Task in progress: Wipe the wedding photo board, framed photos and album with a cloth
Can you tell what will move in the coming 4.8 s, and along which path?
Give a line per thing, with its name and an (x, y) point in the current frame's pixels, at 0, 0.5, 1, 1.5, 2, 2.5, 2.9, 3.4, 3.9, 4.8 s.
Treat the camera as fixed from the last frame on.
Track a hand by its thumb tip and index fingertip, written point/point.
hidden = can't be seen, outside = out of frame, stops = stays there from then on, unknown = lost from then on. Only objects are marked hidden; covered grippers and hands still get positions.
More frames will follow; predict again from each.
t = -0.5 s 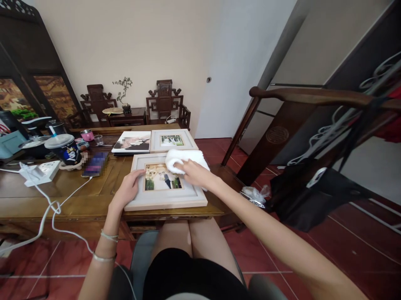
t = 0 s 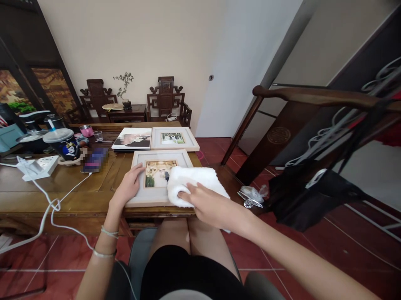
white cleaning cloth: (194, 185) (186, 164) (161, 182) (199, 172) (193, 167) (186, 164) (186, 165) (184, 161) (188, 181) (187, 182)
right hand: (200, 202)/(180, 198) (186, 177)/(173, 174) (158, 198)/(147, 199) (201, 187)/(186, 187) (193, 184)/(180, 180) (186, 178)/(171, 170) (184, 179)/(171, 175) (185, 176)/(170, 168) (191, 196)/(174, 194) (189, 195)/(173, 195)

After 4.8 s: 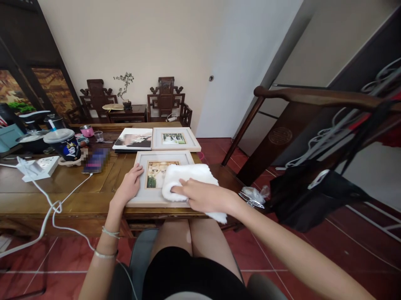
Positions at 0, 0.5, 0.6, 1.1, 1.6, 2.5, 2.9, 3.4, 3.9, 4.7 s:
white cleaning cloth: (189, 183) (183, 153) (183, 153) (185, 185) (182, 158) (183, 156) (177, 184) (172, 166) (170, 167) (168, 172)
right hand: (192, 196)/(175, 196) (180, 168)/(169, 160) (179, 167)/(168, 160) (188, 201)/(169, 197) (179, 173)/(167, 167) (178, 170)/(167, 164) (181, 199)/(160, 197) (169, 180)/(154, 176) (170, 183)/(152, 178) (169, 187)/(150, 183)

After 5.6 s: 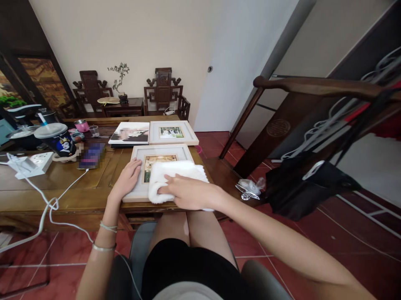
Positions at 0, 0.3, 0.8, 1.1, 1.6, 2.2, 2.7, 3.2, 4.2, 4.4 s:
white cleaning cloth: (177, 180) (164, 180) (197, 167) (174, 142) (175, 144) (201, 169) (194, 156) (194, 160) (189, 149) (189, 154)
right hand: (179, 195)/(161, 198) (162, 197)/(147, 198) (207, 181)/(187, 183) (174, 156)/(161, 152) (173, 156)/(165, 157) (209, 181)/(191, 185) (195, 171)/(180, 168) (197, 174)/(180, 170) (184, 163)/(173, 156) (186, 170)/(174, 165)

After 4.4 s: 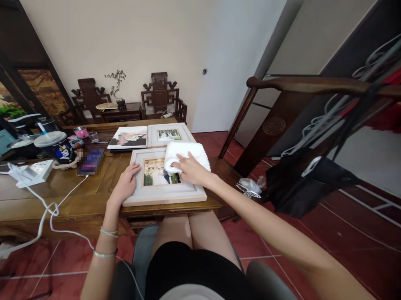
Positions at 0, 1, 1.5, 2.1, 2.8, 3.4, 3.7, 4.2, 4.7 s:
white cleaning cloth: (187, 157) (188, 172) (183, 157) (182, 184) (181, 168) (181, 154) (180, 164) (179, 161) (182, 178)
right hand: (184, 172)/(173, 168) (189, 186)/(174, 186) (182, 170)/(170, 163) (186, 198)/(168, 199) (179, 181)/(167, 179) (176, 167)/(165, 160) (178, 177)/(166, 174) (177, 174)/(164, 169) (184, 191)/(166, 191)

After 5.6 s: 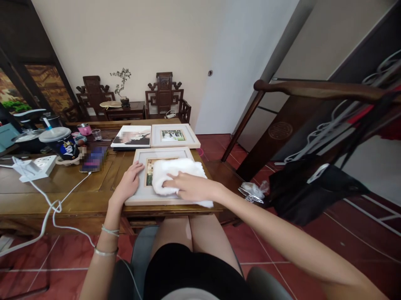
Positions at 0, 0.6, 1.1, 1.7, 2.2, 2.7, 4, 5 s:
white cleaning cloth: (179, 177) (172, 155) (173, 185) (161, 163) (189, 181) (182, 185) (181, 147) (192, 153)
left hand: (137, 175)/(145, 167) (141, 174)/(145, 166) (141, 174)/(146, 166) (141, 167)/(141, 157) (143, 174)/(146, 166) (143, 173)/(146, 166) (142, 174)/(146, 167) (139, 174)/(145, 166)
right hand: (181, 189)/(163, 189) (171, 168)/(157, 162) (180, 198)/(158, 199) (161, 178)/(144, 176) (194, 195)/(178, 201) (186, 202)/(168, 204) (179, 157)/(169, 157) (191, 167)/(178, 162)

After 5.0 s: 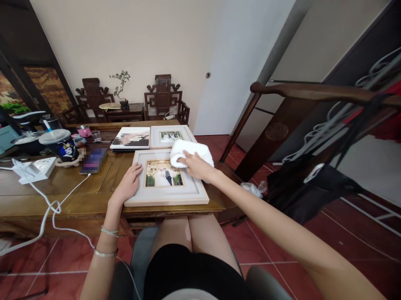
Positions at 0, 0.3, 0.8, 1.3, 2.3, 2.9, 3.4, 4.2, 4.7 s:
white cleaning cloth: (190, 154) (197, 168) (191, 165) (190, 166) (186, 168) (184, 157) (189, 185) (185, 166) (182, 165)
right hand: (189, 167)/(177, 163) (200, 183)/(182, 182) (194, 178)/(176, 174) (191, 180)/(176, 179) (186, 182)/(171, 182) (181, 172)/(168, 165) (194, 202)/(173, 201) (184, 180)/(169, 176) (181, 181)/(167, 174)

